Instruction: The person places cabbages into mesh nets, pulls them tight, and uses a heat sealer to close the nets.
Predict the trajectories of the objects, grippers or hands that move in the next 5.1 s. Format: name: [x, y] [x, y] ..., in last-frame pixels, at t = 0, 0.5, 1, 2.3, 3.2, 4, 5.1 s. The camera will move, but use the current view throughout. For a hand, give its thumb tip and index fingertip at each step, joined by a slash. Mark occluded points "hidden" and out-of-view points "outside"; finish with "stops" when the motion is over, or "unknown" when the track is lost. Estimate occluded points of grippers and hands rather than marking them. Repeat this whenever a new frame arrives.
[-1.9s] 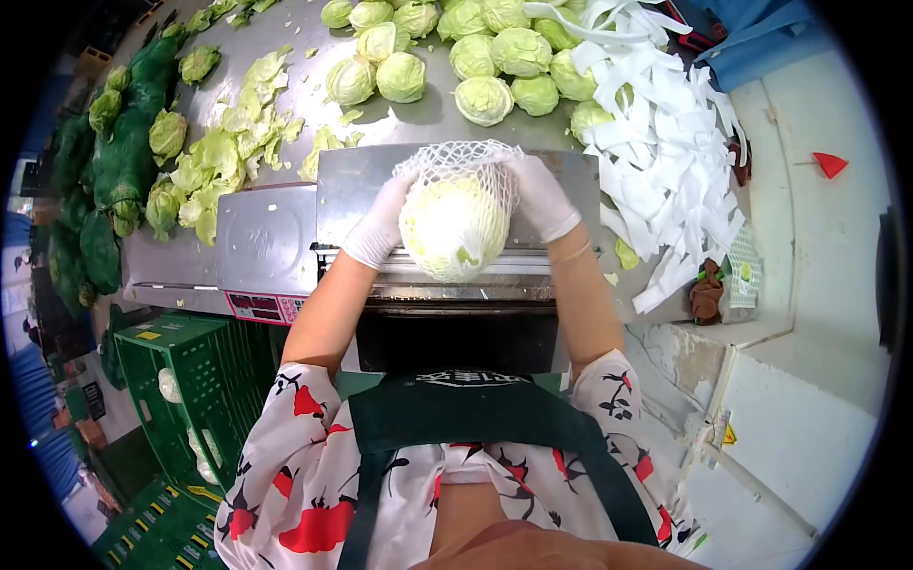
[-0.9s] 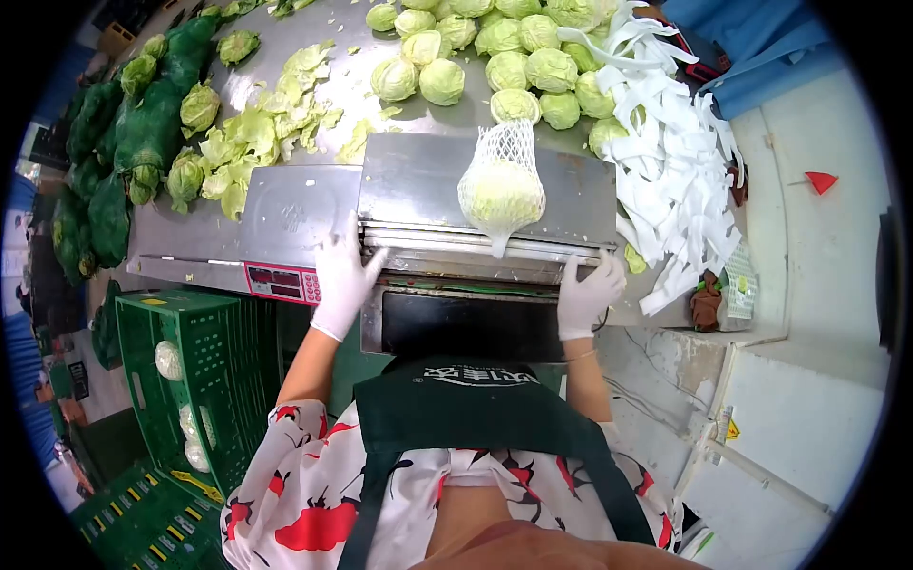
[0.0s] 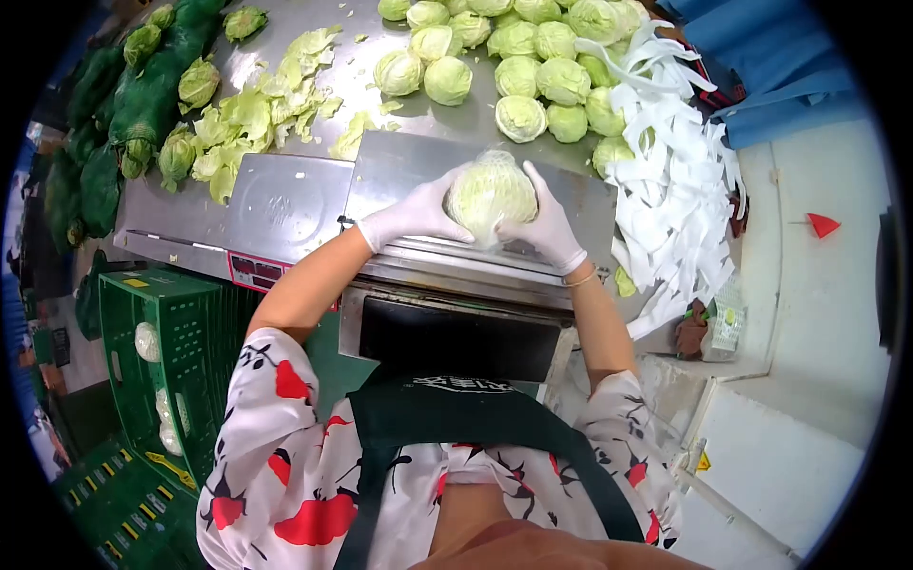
pale green cabbage: [491, 201] [448, 354] [451, 373] [154, 336] hidden hidden hidden
pale green cabbage: [398, 73] [398, 73] [398, 73] [398, 73] [399, 70] [412, 124] [461, 208]
white foam mesh net: [491, 194] [447, 355] [450, 373] [153, 336] hidden hidden hidden
white foam mesh net: hidden hidden hidden hidden [673, 141] [483, 215] [539, 351]
clear plastic wrap sheet: [491, 221] [450, 336] [436, 372] [153, 336] hidden hidden hidden
left hand: [473, 243]/[471, 173] [411, 344]/[427, 356] [376, 367]/[376, 373] [125, 353]/[131, 332] [402, 46]/[393, 69] [426, 170]/[380, 87] [464, 285]/[477, 255]
right hand: [500, 229]/[522, 175] [483, 353]/[461, 357] [504, 390]/[509, 394] [625, 178]/[631, 161] [741, 158]/[748, 158] [489, 142]/[496, 129] [476, 262]/[490, 249]

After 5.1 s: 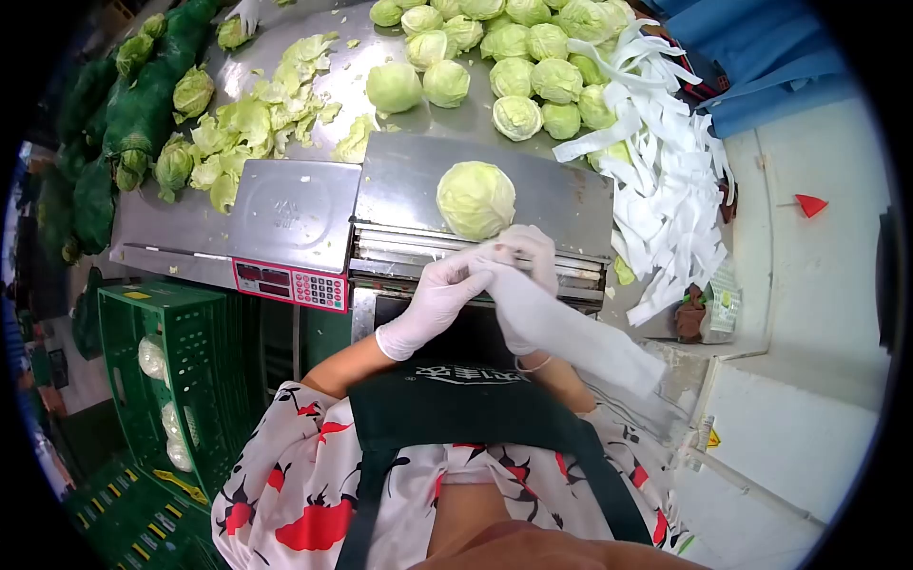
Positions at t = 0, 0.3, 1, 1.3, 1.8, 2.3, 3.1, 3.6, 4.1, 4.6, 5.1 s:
pale green cabbage: [475, 199] [475, 199] [475, 199] [464, 206] [472, 206] [509, 208] [511, 201] [474, 340] [462, 340] [450, 374] [463, 391]
white foam mesh net: [564, 328] [519, 333] [482, 195] [472, 193] [467, 205] [508, 198] [511, 190] [474, 340] [463, 340] [450, 374] [463, 391]
clear plastic wrap sheet: hidden hidden hidden hidden hidden hidden [505, 186] [468, 321] [461, 335] [449, 375] [461, 386]
left hand: [486, 273]/[495, 244] [451, 262]/[479, 261] [436, 165]/[428, 164] [429, 163]/[450, 170] [443, 164]/[473, 169] [398, 169]/[390, 145] [441, 229]/[415, 124] [454, 336]/[454, 322] [402, 358]/[413, 335] [421, 390]/[418, 387] [480, 310]/[496, 294]
right hand: [499, 249]/[511, 236] [508, 302]/[497, 295] [535, 189]/[528, 206] [524, 177]/[512, 196] [530, 200]/[516, 186] [526, 234]/[554, 217] [579, 259]/[589, 198] [500, 330]/[493, 312] [507, 371]/[511, 355] [460, 387]/[459, 379] [501, 302]/[498, 295]

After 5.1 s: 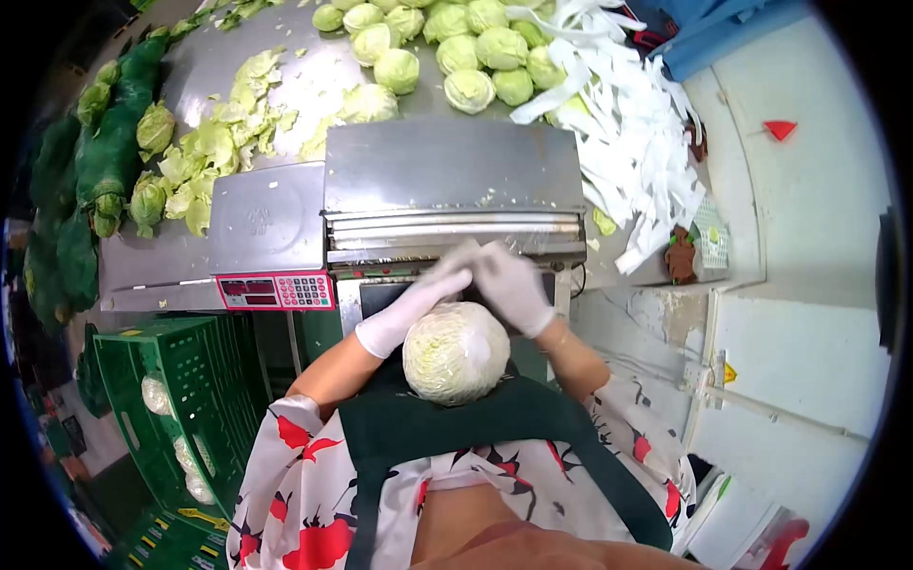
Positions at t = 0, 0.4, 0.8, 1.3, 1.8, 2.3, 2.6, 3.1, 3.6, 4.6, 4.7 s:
pale green cabbage: [455, 352] [216, 328] [140, 345] stops
pale green cabbage: [367, 105] [367, 105] [367, 105] [370, 104] [395, 74] [461, 149] [457, 166] [457, 166] [457, 166] [462, 165] [465, 162]
white foam mesh net: [455, 352] [216, 328] [140, 345] stops
white foam mesh net: [549, 100] [549, 100] [546, 84] [596, 111] [648, 174] [566, 275] [533, 306] [490, 298] [450, 209] [462, 164] [465, 162]
clear plastic wrap sheet: [455, 352] [218, 330] hidden hidden hidden hidden hidden hidden hidden hidden hidden
left hand: [457, 267]/[472, 252] [184, 330]/[202, 303] [107, 357]/[96, 373] [376, 73]/[366, 103] [398, 107]/[369, 40] [455, 201]/[453, 138] [494, 245]/[497, 216] [467, 299]/[481, 300] [395, 190]/[398, 178] [412, 109]/[403, 88] [422, 140]/[401, 115]
right hand: [479, 260]/[476, 255] [583, 69]/[606, 58] [588, 56]/[594, 51] [633, 91]/[629, 83] [599, 123]/[589, 111] [524, 178]/[528, 171] [497, 219]/[511, 206] [540, 262]/[514, 264] [513, 173]/[517, 176] [478, 164]/[496, 143] [483, 161]/[497, 147]

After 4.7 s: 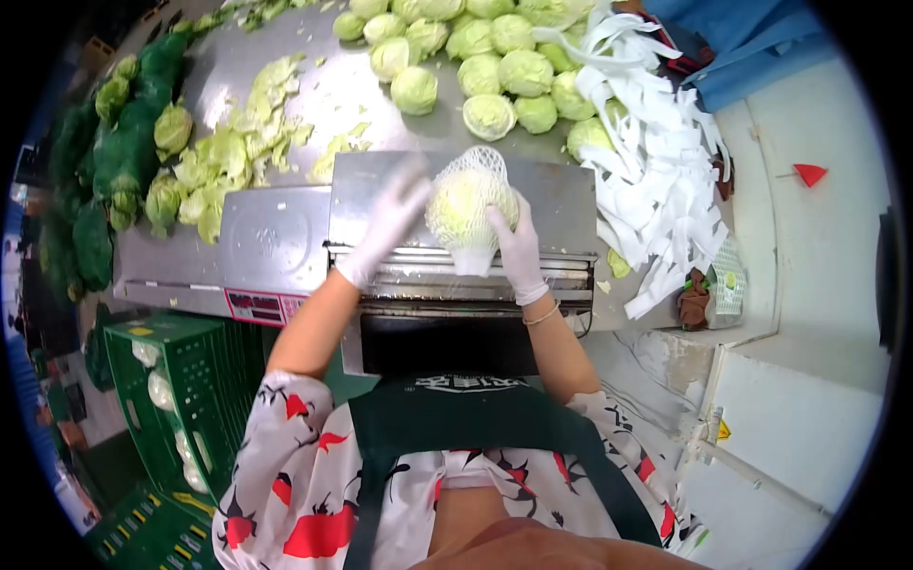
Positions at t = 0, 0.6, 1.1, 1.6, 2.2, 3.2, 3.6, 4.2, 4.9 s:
pale green cabbage: [471, 208] [468, 219] [468, 219] [453, 347] [439, 352] [444, 382] [156, 392] [151, 429] [151, 429]
pale green cabbage: [414, 90] [414, 90] [414, 90] [414, 90] [414, 90] [414, 90] [414, 90] [414, 90] [359, 87]
white foam mesh net: [472, 205] [468, 215] [468, 215] [454, 347] [440, 351] [444, 381] [156, 392] [151, 429] [151, 429]
white foam mesh net: hidden hidden hidden hidden hidden hidden hidden [639, 102] [630, 212]
clear plastic wrap sheet: hidden hidden [466, 210] [450, 325] [436, 359] [441, 387] [152, 393] [138, 392] hidden
left hand: [426, 184]/[407, 152] [368, 286]/[344, 250] [391, 264]/[361, 159] [427, 356]/[430, 321] [370, 368]/[377, 348] [430, 329]/[475, 341] [132, 404]/[137, 379] [305, 120]/[298, 119] [372, 106]/[330, 67]
right hand: [488, 211]/[508, 192] [537, 285]/[561, 275] [559, 278]/[576, 209] [481, 335]/[475, 314] [515, 370]/[508, 381] [597, 225]/[595, 214] [599, 173]/[598, 165] [694, 103]/[706, 98] [649, 140]/[635, 136]

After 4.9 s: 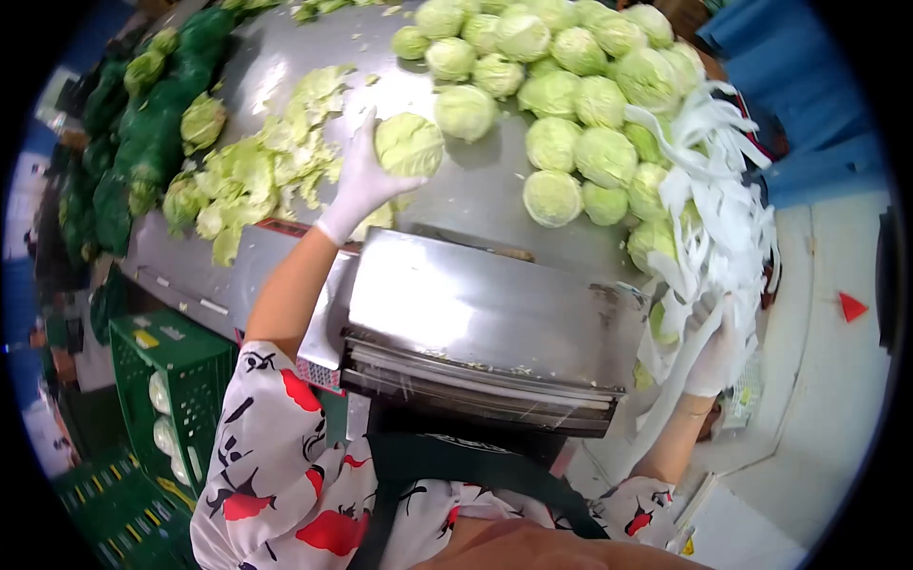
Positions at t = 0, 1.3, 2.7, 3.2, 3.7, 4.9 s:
pale green cabbage: [408, 145] [256, 302] [277, 291] [269, 295] [264, 292] [227, 326]
white foam mesh net: [673, 378] [370, 453] [322, 377] [309, 386] [304, 381] [298, 414]
left hand: [420, 179]/[376, 114] [269, 330]/[251, 319] [309, 313]/[256, 279] [310, 310]/[255, 280] [301, 301]/[248, 277] [283, 383]/[295, 361]
right hand: [721, 303]/[709, 291] [293, 362]/[291, 350] [304, 292]/[314, 281] [292, 310]/[299, 294] [285, 318]/[281, 309] [285, 342]/[284, 333]

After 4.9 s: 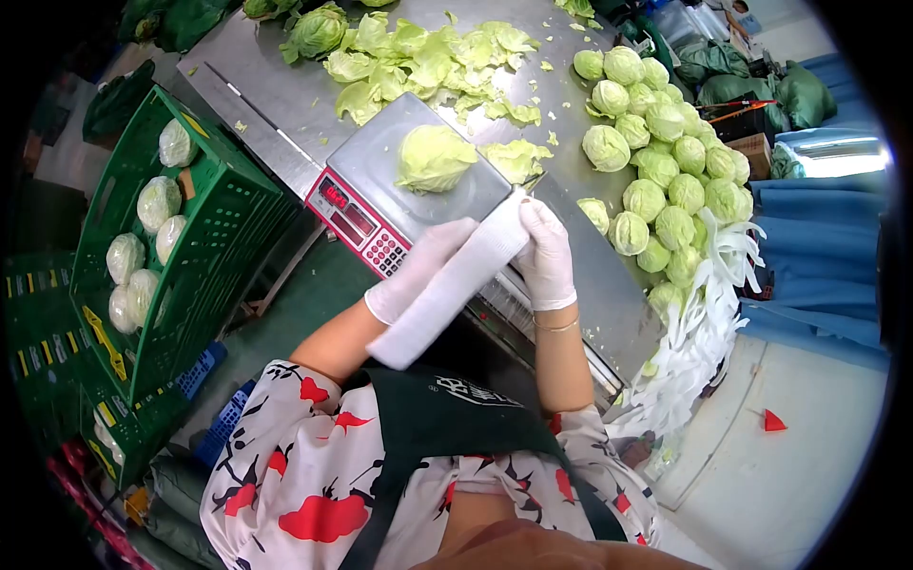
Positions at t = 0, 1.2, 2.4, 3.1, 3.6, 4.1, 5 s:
white foam mesh net: [456, 282] [507, 255] [472, 259] [422, 289] [414, 318] [464, 310] [438, 155]
left hand: [484, 243]/[495, 231] [441, 174]/[410, 130] [493, 205]/[500, 198] [469, 250]/[481, 232] [457, 248]/[465, 236] [449, 272]/[471, 277] [393, 150]/[410, 145]
right hand: [517, 210]/[509, 202] [449, 172]/[477, 141] [504, 138]/[499, 139] [503, 227]/[526, 191] [521, 234]/[534, 206] [514, 270]/[487, 265] [476, 146]/[470, 149]

